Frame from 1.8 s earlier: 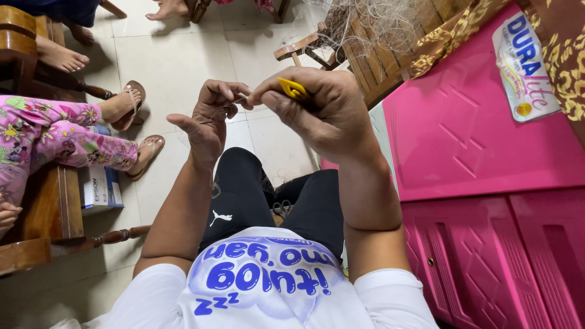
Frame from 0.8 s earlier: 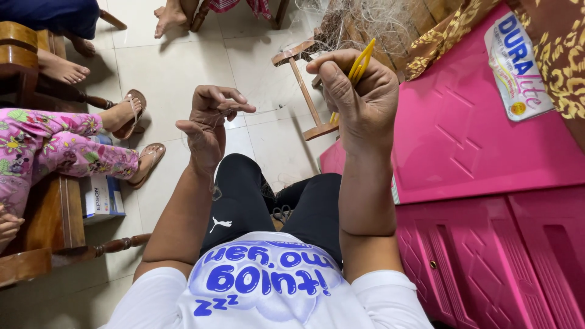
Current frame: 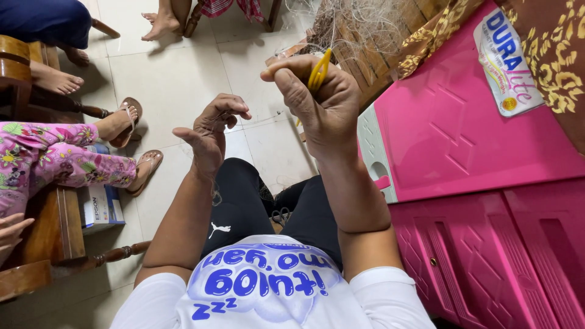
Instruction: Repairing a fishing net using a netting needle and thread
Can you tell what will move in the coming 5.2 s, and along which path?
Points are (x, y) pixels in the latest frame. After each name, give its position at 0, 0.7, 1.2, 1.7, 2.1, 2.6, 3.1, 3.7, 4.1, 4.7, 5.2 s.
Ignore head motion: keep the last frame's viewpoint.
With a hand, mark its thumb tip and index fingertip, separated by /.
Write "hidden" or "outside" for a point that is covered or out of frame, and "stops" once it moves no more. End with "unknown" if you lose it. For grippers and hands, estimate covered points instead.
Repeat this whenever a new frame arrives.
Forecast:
yellow netting needle: (317, 77) (316, 77) (294, 128) (289, 127) (271, 117) (313, 91) (288, 100) (255, 179) (255, 201) (312, 146) (248, 134)
thin clear nylon thread: (227, 126) (239, 131) (243, 134) (244, 136) (245, 135) (241, 133) (246, 126) (240, 141) (242, 139) (231, 133) (234, 133)
left hand: (172, 136)/(243, 113) (214, 171)/(267, 103) (207, 167)/(253, 90) (206, 172)/(258, 93) (210, 169)/(262, 93) (202, 153)/(263, 99) (197, 151)/(252, 121) (189, 161)/(260, 130) (198, 168)/(243, 139) (188, 163)/(226, 130) (195, 169)/(230, 136)
right hand: (280, 75)/(269, 74) (283, 78)/(275, 52) (297, 125)/(294, 103) (286, 123)/(286, 118) (264, 116)/(266, 109) (294, 116)/(297, 83) (275, 110)/(275, 112) (235, 168)/(230, 169) (235, 211)/(236, 149) (315, 163)/(314, 143) (253, 141)/(254, 131)

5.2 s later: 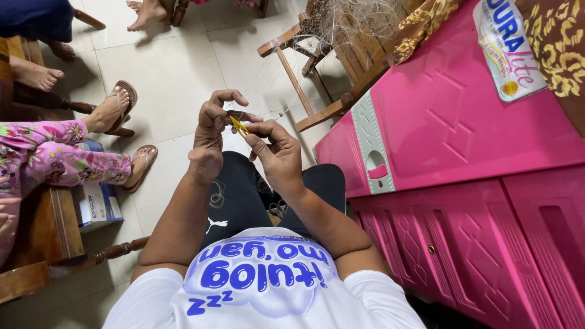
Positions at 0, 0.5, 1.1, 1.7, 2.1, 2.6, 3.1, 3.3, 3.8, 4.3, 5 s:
yellow netting needle: (239, 127) (237, 104) (300, 117) (310, 112) (258, 151) (271, 147) (279, 146) (281, 145) (290, 137) (289, 138) (283, 135)
thin clear nylon thread: (225, 126) (226, 123) (220, 122) (220, 121) (223, 129) (224, 127) (227, 128) (226, 122) (241, 143) (226, 121) (210, 121)
left hand: (185, 166)/(221, 130) (201, 167)/(232, 130) (187, 166)/(228, 105) (176, 155)/(228, 101) (185, 153)/(232, 99) (208, 138)/(215, 99) (228, 133)/(231, 124) (221, 126)/(224, 114) (233, 136)/(243, 115) (211, 110)/(215, 109) (193, 111)/(199, 113)
right hand: (246, 134)/(246, 124) (239, 115)/(242, 102) (296, 118)/(293, 114) (284, 104)/(278, 102) (239, 136)/(239, 116) (252, 125)/(246, 115) (260, 127)/(254, 115) (260, 128)/(256, 115) (268, 119)/(265, 107) (267, 119)/(264, 109) (262, 117)/(257, 107)

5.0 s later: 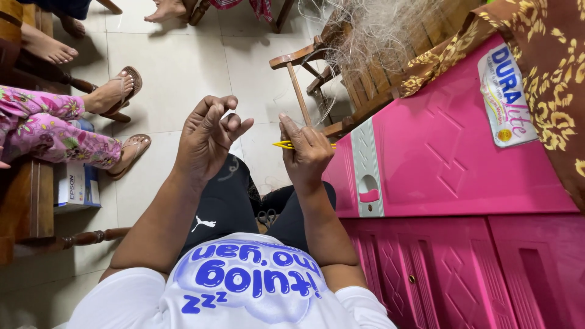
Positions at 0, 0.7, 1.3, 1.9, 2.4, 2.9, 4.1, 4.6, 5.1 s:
yellow netting needle: (299, 145) (293, 116) (232, 39) (226, 69) (206, 92) outside (259, 138) (262, 155) (291, 160)
thin clear nylon thread: (232, 121) (210, 122) (204, 123) (199, 123) (197, 118) (163, 118) (196, 128) (204, 139) (221, 155)
left hand: (217, 109)/(222, 111) (195, 118)/(197, 108) (208, 132)/(193, 104) (204, 130)/(189, 94) (203, 121)/(181, 81) (185, 113)/(156, 74) (183, 130)/(164, 78) (189, 136)/(183, 83) (216, 144)/(203, 98)
right hand: (281, 125)/(279, 115) (292, 125)/(283, 97) (223, 56)/(232, 69) (218, 94)/(220, 102) (202, 119)/(195, 118) outside (261, 145)/(253, 139) (266, 160)/(258, 155) (294, 169)/(288, 165)

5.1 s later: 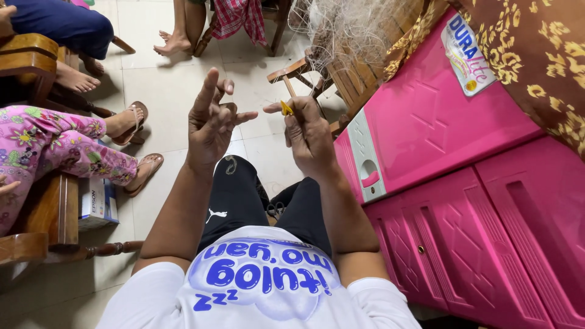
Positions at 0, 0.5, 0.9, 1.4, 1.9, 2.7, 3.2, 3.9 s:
yellow netting needle: (286, 109) (241, 73) (316, 54) (272, 44) (262, 5) (267, 101) (265, 112) (267, 112)
thin clear nylon thread: (229, 113) (242, 118) (235, 121) (215, 114) (224, 109) (229, 104) (237, 107) (247, 112)
left hand: (224, 112)/(212, 71) (242, 117)/(229, 81) (236, 116)/(218, 77) (215, 105)/(173, 78) (230, 102)/(184, 76) (230, 100)/(197, 74) (237, 105)/(207, 76) (247, 112)/(236, 84)
right hand: (289, 115)/(284, 114) (244, 80)/(230, 60) (254, 26)/(241, 53) (277, 60)/(279, 40) (271, 29)/(274, 8) (258, 102)/(252, 92) (261, 113)/(258, 105) (257, 111)/(265, 105)

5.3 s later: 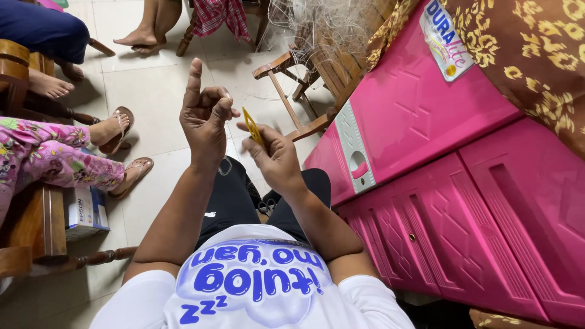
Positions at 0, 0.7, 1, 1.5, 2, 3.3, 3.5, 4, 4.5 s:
yellow netting needle: (253, 129) (269, 151) (256, 152) (264, 101) (264, 113) (274, 231) (277, 231) (235, 108) (231, 112)
thin clear nylon thread: (229, 105) (230, 120) (227, 121) (231, 111) (224, 110) (206, 107) (202, 109) (201, 119) (198, 115)
left hand: (228, 98)/(195, 64) (231, 116)/(187, 78) (226, 116)/(184, 79) (231, 109)/(193, 76) (225, 106)/(186, 74) (214, 98)/(154, 66) (212, 102)/(159, 68) (199, 116)/(159, 75) (188, 114)/(169, 77)
right hand: (248, 140)/(241, 125) (249, 141)/(240, 137) (238, 142)/(230, 139) (244, 99)/(237, 96) (242, 108)/(241, 98) (260, 231)/(252, 231) (266, 231)/(261, 223) (243, 116)/(238, 103) (235, 116)/(230, 108)

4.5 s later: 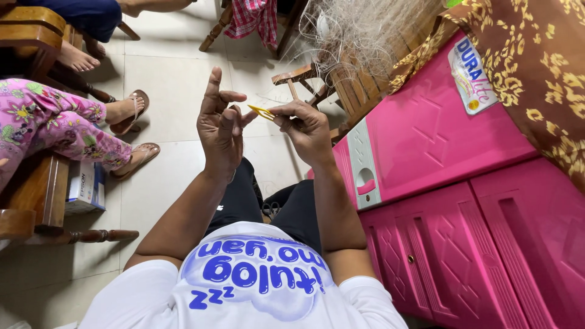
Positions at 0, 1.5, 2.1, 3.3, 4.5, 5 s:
yellow netting needle: (269, 114) (294, 85) (406, 34) (294, 123) (360, 155) (299, 174)
thin clear nylon thread: (238, 111) (255, 115) (263, 112) (266, 108) (271, 113) (271, 113)
left hand: (230, 109)/(214, 72) (254, 111)/(241, 77) (260, 109)/(225, 68) (265, 104)/(238, 72) (275, 110)/(251, 80) (271, 110)/(249, 79)
right hand: (272, 118)/(269, 110) (295, 89)/(296, 81) (448, 35)/(455, 33) (290, 121)/(291, 113) (358, 155)/(364, 151) (287, 172)/(286, 162)

